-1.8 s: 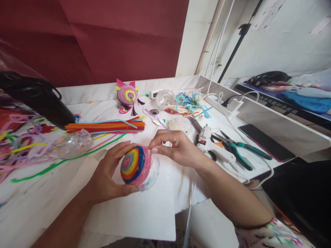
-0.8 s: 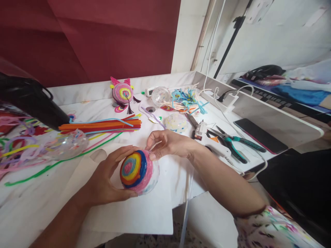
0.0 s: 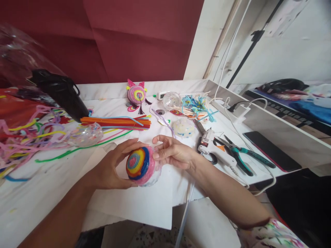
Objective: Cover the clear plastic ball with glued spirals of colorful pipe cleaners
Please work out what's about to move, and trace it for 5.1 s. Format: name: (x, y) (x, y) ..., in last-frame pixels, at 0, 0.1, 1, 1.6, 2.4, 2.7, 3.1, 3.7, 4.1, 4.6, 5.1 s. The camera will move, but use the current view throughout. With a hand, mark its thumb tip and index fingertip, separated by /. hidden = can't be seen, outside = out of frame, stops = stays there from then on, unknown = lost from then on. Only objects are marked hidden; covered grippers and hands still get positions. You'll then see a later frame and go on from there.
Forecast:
clear plastic ball with rainbow spiral: (143, 165) (144, 161) (139, 148) (137, 149) (136, 151) (135, 151) (136, 152) (136, 152) (136, 151) stops
left hand: (138, 184)/(142, 145) (139, 178)/(141, 142) (141, 156)/(130, 128) (142, 158)/(129, 127) (143, 159)/(129, 130) (142, 160)/(129, 129) (142, 161)/(131, 132) (143, 160)/(131, 132) (141, 159)/(128, 132) (141, 156)/(126, 129) (140, 155)/(123, 126)
right hand: (153, 161)/(154, 143) (153, 155)/(156, 139) (147, 148)/(157, 134) (141, 156)/(156, 137) (140, 159)/(154, 140) (140, 157)/(152, 141) (139, 159)/(153, 141) (140, 158)/(154, 141) (140, 158)/(153, 141) (141, 156)/(153, 140) (143, 149)/(152, 139)

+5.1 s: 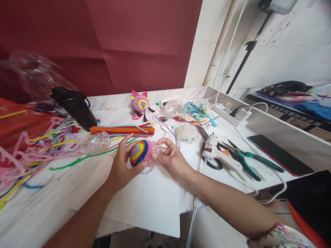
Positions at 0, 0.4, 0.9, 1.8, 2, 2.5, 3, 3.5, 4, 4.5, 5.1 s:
clear plastic ball with rainbow spiral: (143, 154) (144, 154) (143, 154) (139, 150) (138, 150) (138, 149) (140, 150) (140, 150) (142, 155) stops
white hot glue gun: (216, 151) (216, 151) (216, 151) (216, 151) (216, 151) (216, 149) (213, 149) (243, 138) hidden hidden (173, 199)
small yellow pipe cleaner spiral: hidden hidden hidden hidden hidden hidden hidden hidden (192, 172) (186, 179) (186, 182)
left hand: (147, 161)/(130, 134) (148, 163)/(132, 134) (146, 161)/(129, 133) (144, 156)/(126, 131) (143, 156)/(126, 130) (144, 156)/(127, 130) (145, 155)/(128, 131) (146, 157)/(129, 131) (148, 164)/(132, 132) (149, 167)/(135, 133) (149, 169)/(134, 134)
right hand: (150, 154)/(157, 145) (152, 153)/(158, 144) (151, 155)/(156, 144) (211, 144)/(209, 143) (220, 153)/(218, 152) (222, 159)/(217, 150) (216, 155)/(215, 152) (237, 135)/(233, 144) (217, 179)/(197, 187) (208, 182)/(191, 193) (208, 186)/(194, 198)

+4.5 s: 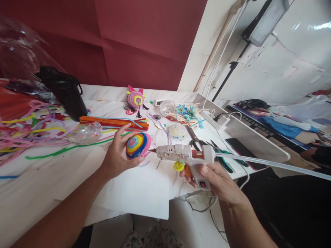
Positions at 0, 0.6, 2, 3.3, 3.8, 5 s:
white hot glue gun: (189, 158) (187, 158) (186, 161) (200, 153) (218, 153) (200, 144)
small yellow pipe cleaner spiral: (179, 166) (179, 169) (179, 173) (183, 167) (195, 161) (152, 130)
left hand: (144, 158)/(132, 125) (145, 159)/(131, 126) (145, 159)/(131, 126) (141, 158)/(131, 127) (136, 153)/(128, 124) (136, 152)/(127, 125)
right hand: (198, 167)/(182, 179) (199, 169)/(184, 183) (198, 174)/(188, 188) (206, 169)/(190, 180) (216, 167)/(198, 172) (201, 152)/(199, 146)

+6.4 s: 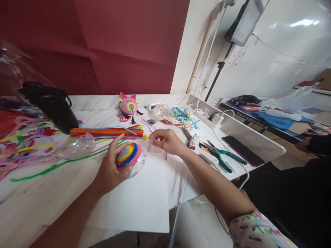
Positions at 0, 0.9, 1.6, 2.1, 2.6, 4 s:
left hand: (130, 164)/(122, 135) (133, 166)/(124, 136) (133, 167)/(125, 136) (136, 166)/(127, 139) (135, 166)/(125, 138) (125, 161)/(111, 131)
right hand: (150, 140)/(147, 141) (132, 162)/(144, 151) (136, 166)/(144, 140) (136, 167)/(145, 142) (135, 172)/(142, 143) (128, 131)/(133, 139)

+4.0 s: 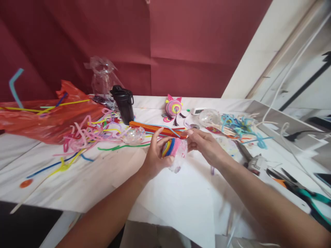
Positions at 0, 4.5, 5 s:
clear plastic ball with rainbow spiral: (174, 152) hidden (157, 149)
light purple pipe cleaner: (190, 127) (197, 131) (204, 139)
right hand: (184, 130)/(182, 139) (194, 136)/(195, 131) (193, 128)/(194, 123)

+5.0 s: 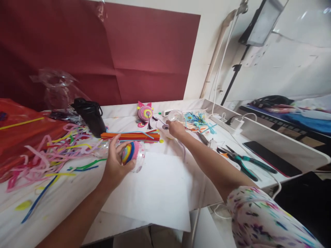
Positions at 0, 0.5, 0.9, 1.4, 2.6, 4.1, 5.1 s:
clear plastic ball with rainbow spiral: (133, 156) (135, 155) (133, 155) (135, 157) (137, 158) stops
light purple pipe cleaner: (175, 137) (170, 146) (173, 171) (169, 166) (163, 144) (161, 148) (160, 152)
left hand: (136, 157)/(119, 134) (138, 158)/(124, 135) (137, 158)/(123, 136) (137, 160)/(124, 137) (142, 164)/(129, 137) (142, 168)/(134, 137) (141, 167)/(133, 137)
right hand: (165, 129)/(166, 125) (166, 128)/(167, 122) (177, 148)/(170, 147) (163, 199)/(167, 200) (146, 159)/(146, 162) (150, 162)/(150, 165) (151, 161)/(150, 164)

